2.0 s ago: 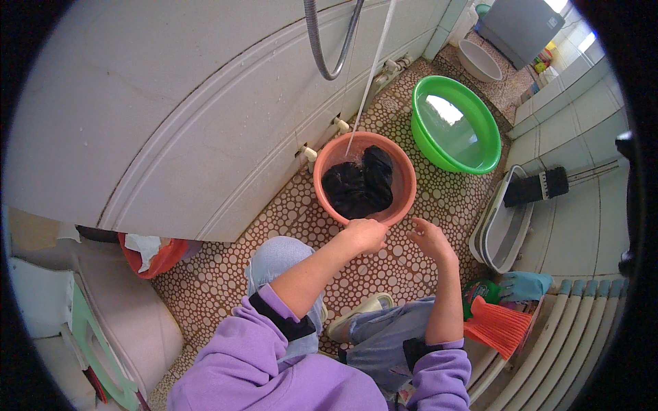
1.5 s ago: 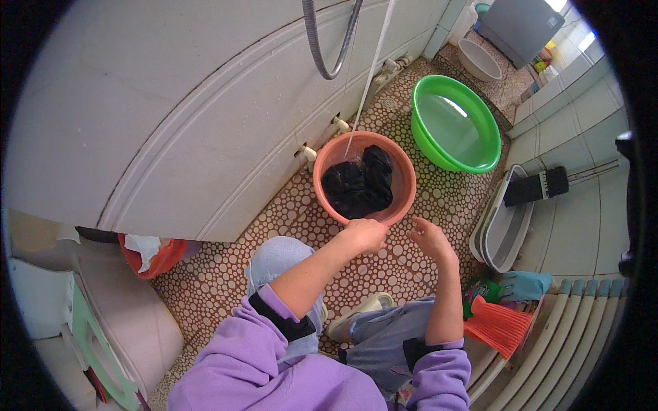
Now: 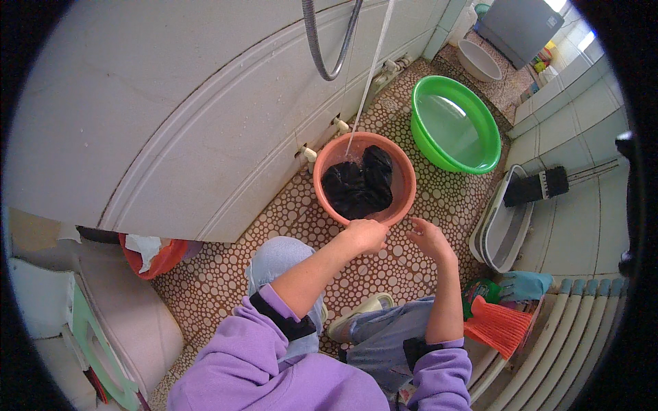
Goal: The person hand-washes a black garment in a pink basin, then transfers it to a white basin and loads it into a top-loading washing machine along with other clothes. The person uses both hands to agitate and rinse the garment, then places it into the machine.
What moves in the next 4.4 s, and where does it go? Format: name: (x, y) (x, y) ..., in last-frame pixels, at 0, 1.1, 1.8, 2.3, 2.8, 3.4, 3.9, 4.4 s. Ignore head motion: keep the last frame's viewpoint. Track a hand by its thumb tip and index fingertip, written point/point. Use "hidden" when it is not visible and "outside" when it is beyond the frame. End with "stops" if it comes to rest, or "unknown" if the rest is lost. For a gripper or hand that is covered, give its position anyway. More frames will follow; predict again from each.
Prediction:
black garment: (360, 186) (360, 186) (360, 186) (360, 186) (360, 186) (362, 186) (365, 196) (371, 218)
left hand: (383, 248)/(381, 233) (383, 243)/(398, 223) (389, 242)/(390, 229) (382, 247)/(379, 239) (355, 214)/(356, 207) (355, 197)/(344, 180) (354, 197)/(343, 191) (353, 214)/(342, 210)
right hand: (409, 235)/(414, 218) (408, 223)/(413, 199) unknown

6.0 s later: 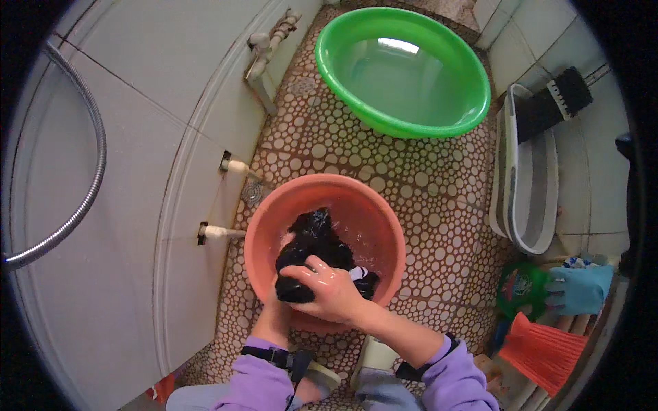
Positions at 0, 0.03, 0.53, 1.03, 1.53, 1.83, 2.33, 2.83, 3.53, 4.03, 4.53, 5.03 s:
black garment: (316, 253) (316, 254) (339, 264) (326, 256) (324, 256) (318, 251) (324, 265) (315, 263) (329, 269) (334, 255) (328, 265) (323, 274)
left hand: (295, 240)/(304, 234) (296, 243)/(305, 238) (315, 239)/(306, 225) (301, 249)/(291, 245) (278, 249)/(294, 238) (277, 255)/(286, 248) (306, 248)/(290, 238) (274, 223)/(289, 219) (310, 235)/(277, 225) (297, 225)/(315, 224) (296, 235)/(285, 228) (288, 226)/(296, 224)
right hand: (298, 294)/(294, 267) (289, 302)/(284, 276) (368, 257)/(381, 242) (325, 242)/(339, 213) (283, 302)/(301, 295) (293, 266)/(314, 271) (338, 239)/(361, 217) (318, 260)/(322, 221) (332, 243)/(346, 218) (309, 283)/(299, 265) (334, 218)/(349, 197) (333, 253)/(319, 220)

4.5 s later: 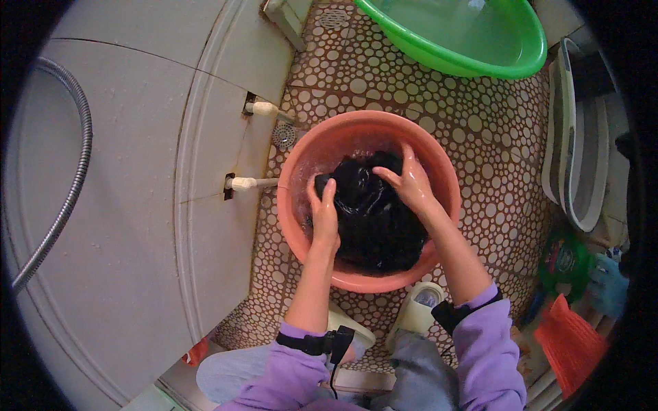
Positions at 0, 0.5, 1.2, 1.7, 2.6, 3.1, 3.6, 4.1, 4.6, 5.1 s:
black garment: (372, 216) (366, 227) (370, 201) (372, 213) hidden hidden (320, 297) hidden (353, 218) (376, 209)
left hand: (336, 182)/(324, 174) (327, 172)/(336, 169) (329, 197)/(301, 176) (338, 190)/(326, 165) unknown
right hand: (380, 162)/(396, 138) (379, 203)/(363, 165) (409, 179)/(428, 133) (402, 183)/(398, 161) unknown

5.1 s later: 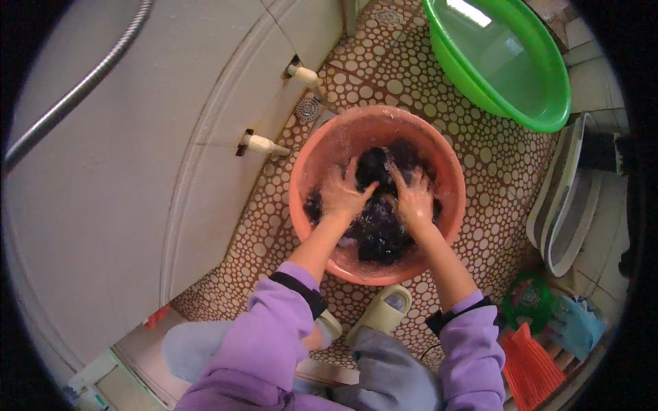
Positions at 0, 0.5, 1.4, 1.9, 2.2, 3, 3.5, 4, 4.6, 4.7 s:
black garment: (377, 206) (368, 190) (372, 206) (384, 202) (375, 214) (388, 198) (384, 207) (430, 202) (380, 209) (377, 212)
left hand: (375, 186)/(351, 155) (338, 153)/(333, 145) (353, 179)/(324, 158) (332, 173)/(344, 161) (340, 177)/(330, 166) (339, 169)/(347, 158) (348, 176)/(335, 153) (362, 243)/(358, 196) (353, 177)/(322, 153) (353, 178)/(327, 155)
right hand: (391, 196)/(394, 164) (367, 205)/(378, 191) (377, 183)/(394, 146) (313, 232)/(317, 222) (359, 159)/(376, 141) (327, 239)/(329, 228) (416, 179)/(433, 155) (478, 204)/(472, 175) (380, 175)/(401, 147) (382, 169)/(396, 150)

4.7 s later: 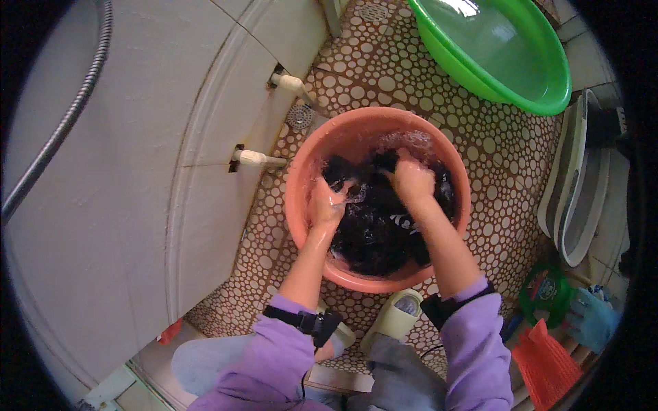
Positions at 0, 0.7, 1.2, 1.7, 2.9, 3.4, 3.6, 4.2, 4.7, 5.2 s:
black garment: (380, 216) (393, 205) (379, 213) (388, 194) (397, 204) (403, 224) (406, 214) (375, 205) (375, 209) (393, 216)
left hand: (353, 183)/(324, 161) (346, 171)/(361, 163) (362, 192)/(342, 181) (354, 158)/(376, 159) (377, 179)/(383, 166) (392, 228)/(380, 205) (417, 274)/(405, 210) (336, 181)/(318, 163) (331, 166)/(334, 159) (348, 170)/(357, 163)
right hand: (382, 170)/(395, 149) (334, 219)/(338, 206) (392, 170)/(412, 146) (365, 234)/(359, 205) (349, 242)/(351, 226) (431, 248)/(444, 198) (389, 282)/(393, 249) (405, 181)/(417, 148) (383, 170)/(381, 143) (354, 190)/(365, 177)

